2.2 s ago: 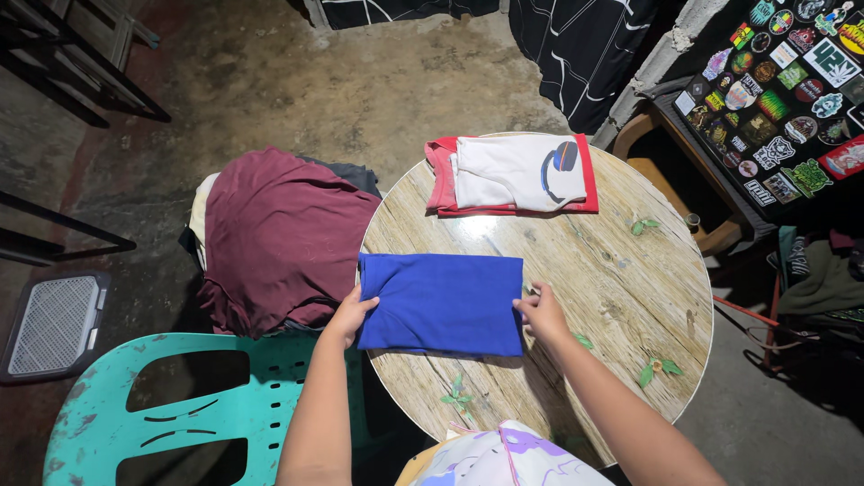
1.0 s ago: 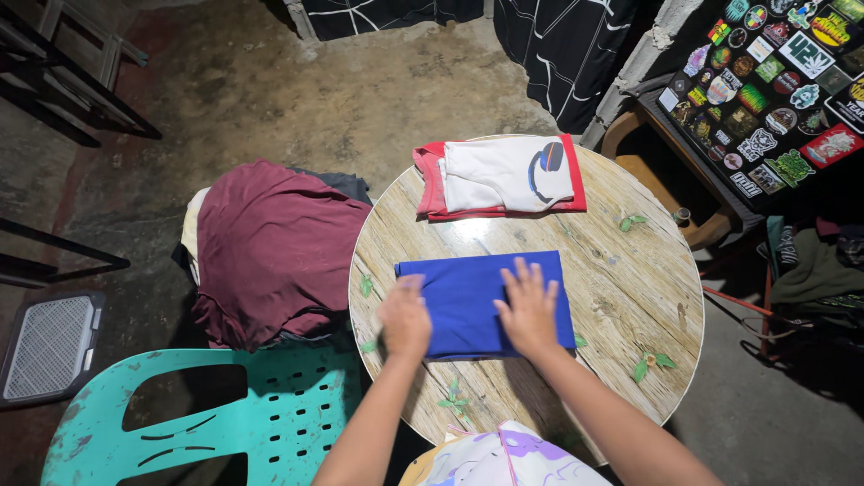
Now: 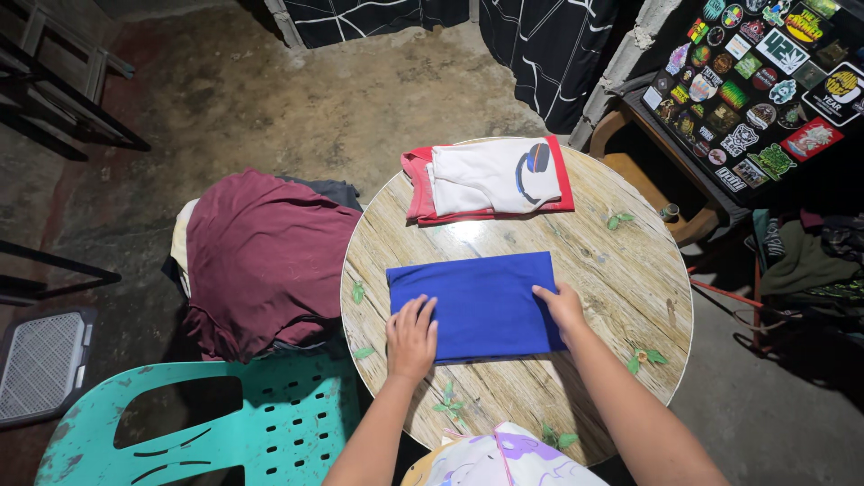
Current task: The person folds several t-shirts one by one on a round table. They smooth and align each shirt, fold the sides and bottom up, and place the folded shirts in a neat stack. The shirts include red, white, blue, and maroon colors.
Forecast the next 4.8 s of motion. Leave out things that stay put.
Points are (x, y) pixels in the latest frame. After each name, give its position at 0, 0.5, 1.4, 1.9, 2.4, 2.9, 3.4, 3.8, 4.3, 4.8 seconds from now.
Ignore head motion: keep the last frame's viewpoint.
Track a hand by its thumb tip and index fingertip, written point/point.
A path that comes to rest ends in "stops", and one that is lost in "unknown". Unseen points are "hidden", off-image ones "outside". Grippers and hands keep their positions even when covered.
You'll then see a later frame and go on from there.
blue t-shirt: (474, 306) (458, 283) (472, 273) (501, 220) (483, 175) stops
maroon t-shirt: (267, 262) (267, 262) (267, 262) (267, 262) (267, 262) (267, 262) (267, 262) (267, 262) (267, 258) (310, 223)
left hand: (434, 324)/(427, 300) (444, 307)/(453, 310) (416, 255)/(429, 236) (431, 230)/(431, 199) (435, 197)/(415, 161) (431, 206)/(430, 175) (382, 230)/(377, 221) (324, 307)/(315, 305) (313, 285)/(312, 295) (381, 269)/(371, 264)
right hand: (535, 288)/(539, 287) (506, 283)/(501, 271) (572, 266)/(539, 272) (582, 201)/(557, 207) (554, 189)/(559, 160) (564, 200)/(555, 172) (506, 227)/(510, 211) (396, 281)/(391, 268) (382, 284)/(379, 271) (386, 215)/(374, 205)

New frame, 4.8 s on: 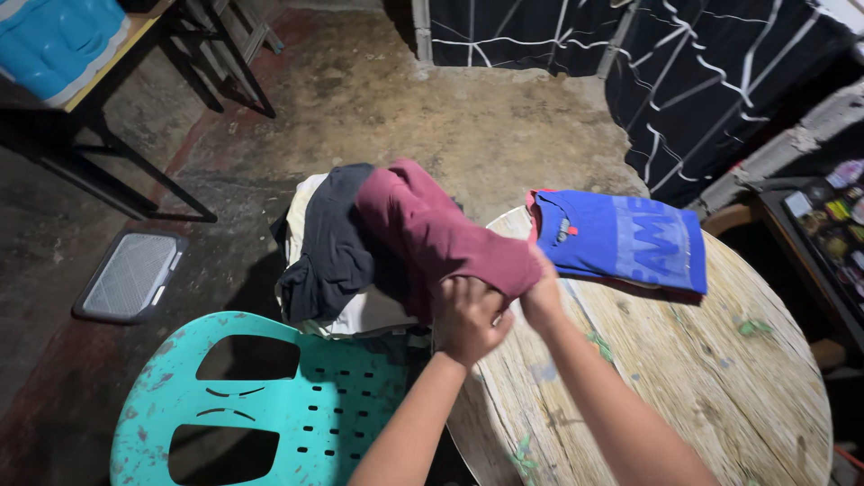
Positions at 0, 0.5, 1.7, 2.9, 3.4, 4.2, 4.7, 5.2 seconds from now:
maroon t-shirt: (445, 240) (595, 322) (670, 358) (646, 381) (642, 391) (665, 389) (674, 397) (665, 408)
left hand: (507, 310)/(498, 301) (541, 334)/(548, 316) (626, 393)/(647, 323) (620, 380)/(626, 350) (632, 378)/(638, 342) (789, 403)/(770, 409) (656, 373)/(636, 332) (640, 349)/(640, 355)
right hand: (522, 255)/(511, 241) (737, 330)/(753, 303) (651, 344)/(645, 344) (726, 357)/(703, 339) (690, 354)/(677, 322) (654, 343)/(630, 328) (667, 327)/(644, 316) (658, 331)/(638, 326)

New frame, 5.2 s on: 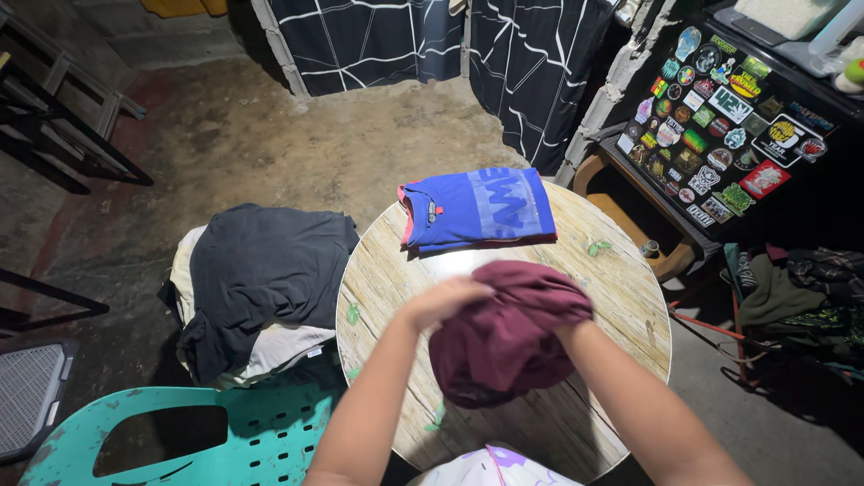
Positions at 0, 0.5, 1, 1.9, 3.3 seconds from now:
maroon t-shirt: (508, 331) (497, 318) (497, 309) (540, 297) (576, 364)
left hand: (483, 291)/(490, 296) (408, 324)/(416, 308) (485, 286)/(482, 245) (564, 332)/(535, 308) (621, 446)/(653, 420)
right hand: (489, 272)/(479, 273) (650, 197)/(645, 192) (511, 245)/(496, 239) (501, 282)/(489, 276) (496, 299)/(489, 275)

